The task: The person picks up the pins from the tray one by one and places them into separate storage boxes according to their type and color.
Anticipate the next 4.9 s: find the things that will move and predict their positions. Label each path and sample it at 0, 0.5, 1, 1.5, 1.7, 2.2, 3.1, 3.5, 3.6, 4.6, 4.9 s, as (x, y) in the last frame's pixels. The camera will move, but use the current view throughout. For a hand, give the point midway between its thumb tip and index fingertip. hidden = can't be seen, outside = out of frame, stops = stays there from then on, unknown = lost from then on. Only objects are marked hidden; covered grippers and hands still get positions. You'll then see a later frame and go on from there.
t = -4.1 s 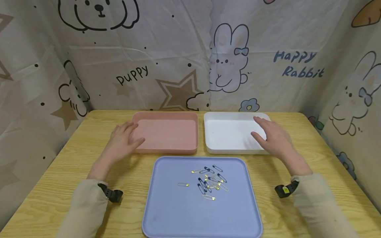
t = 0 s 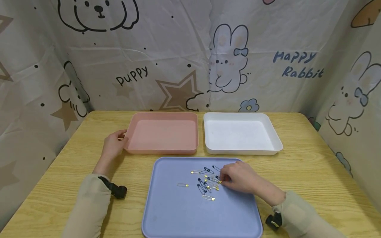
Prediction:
gold safety pin: (221, 183) (222, 182) (220, 172) (214, 163) (211, 159) (200, 148) (189, 139) (184, 140) (183, 140) (184, 147) (184, 147)
right hand: (221, 181) (222, 180) (221, 171) (214, 160) (211, 156) (202, 147) (190, 139) (185, 139) (184, 139) (186, 143) (187, 147)

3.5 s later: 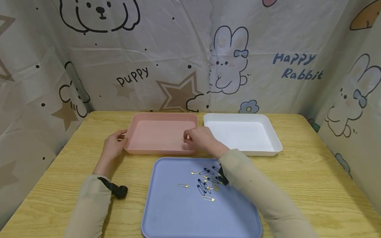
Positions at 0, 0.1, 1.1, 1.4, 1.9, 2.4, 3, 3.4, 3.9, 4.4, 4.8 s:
gold safety pin: (184, 140) (183, 140) (185, 148) stops
right hand: (185, 139) (184, 139) (186, 144) (187, 147) (190, 155) (194, 162) (196, 171) (196, 171) (197, 171) (196, 169) (196, 166)

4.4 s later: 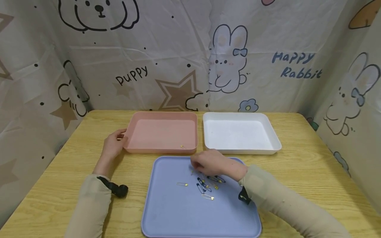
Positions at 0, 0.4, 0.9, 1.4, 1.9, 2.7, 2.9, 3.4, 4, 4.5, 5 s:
gold safety pin: (193, 172) (194, 166) (193, 162) (190, 150) (187, 140) (184, 134) (182, 133) (185, 144) stops
right hand: (195, 167) (195, 164) (194, 159) (190, 147) (189, 139) (186, 133) (185, 132) (186, 136) (187, 141) (188, 146) (189, 154)

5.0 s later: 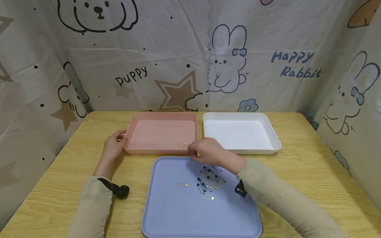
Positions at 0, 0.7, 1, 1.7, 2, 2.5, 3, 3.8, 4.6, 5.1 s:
gold safety pin: (183, 184) (183, 184) (183, 184) (183, 184) (182, 184) (182, 185) (180, 183) (182, 174) (184, 155) (184, 144)
right hand: (189, 155) (188, 167) (187, 172) (186, 184) (185, 184) (184, 181) (185, 179) (186, 171) (187, 152) (186, 142)

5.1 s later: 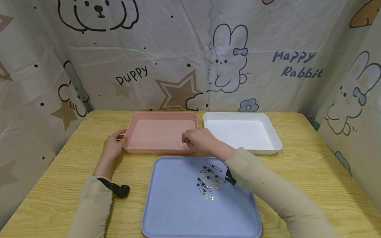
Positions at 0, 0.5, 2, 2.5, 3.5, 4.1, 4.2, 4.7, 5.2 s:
right hand: (186, 142) (186, 136) (184, 138) (186, 141) (194, 155) (199, 170) (200, 171) (202, 176) (202, 175)

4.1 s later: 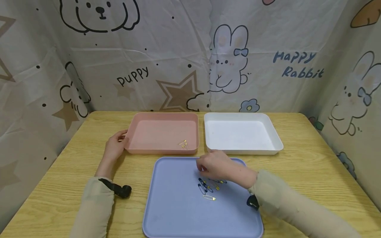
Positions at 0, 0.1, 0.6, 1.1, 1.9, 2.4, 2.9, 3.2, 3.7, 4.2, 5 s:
gold safety pin: (207, 182) (207, 182) (205, 182) (204, 179) (201, 170) (196, 158) (193, 148) (192, 144) (191, 139) (187, 138) (186, 140)
right hand: (200, 170) (201, 171) (203, 176) (203, 175) (202, 167) (197, 156) (193, 147) (192, 142) (191, 137) (187, 135) (188, 134)

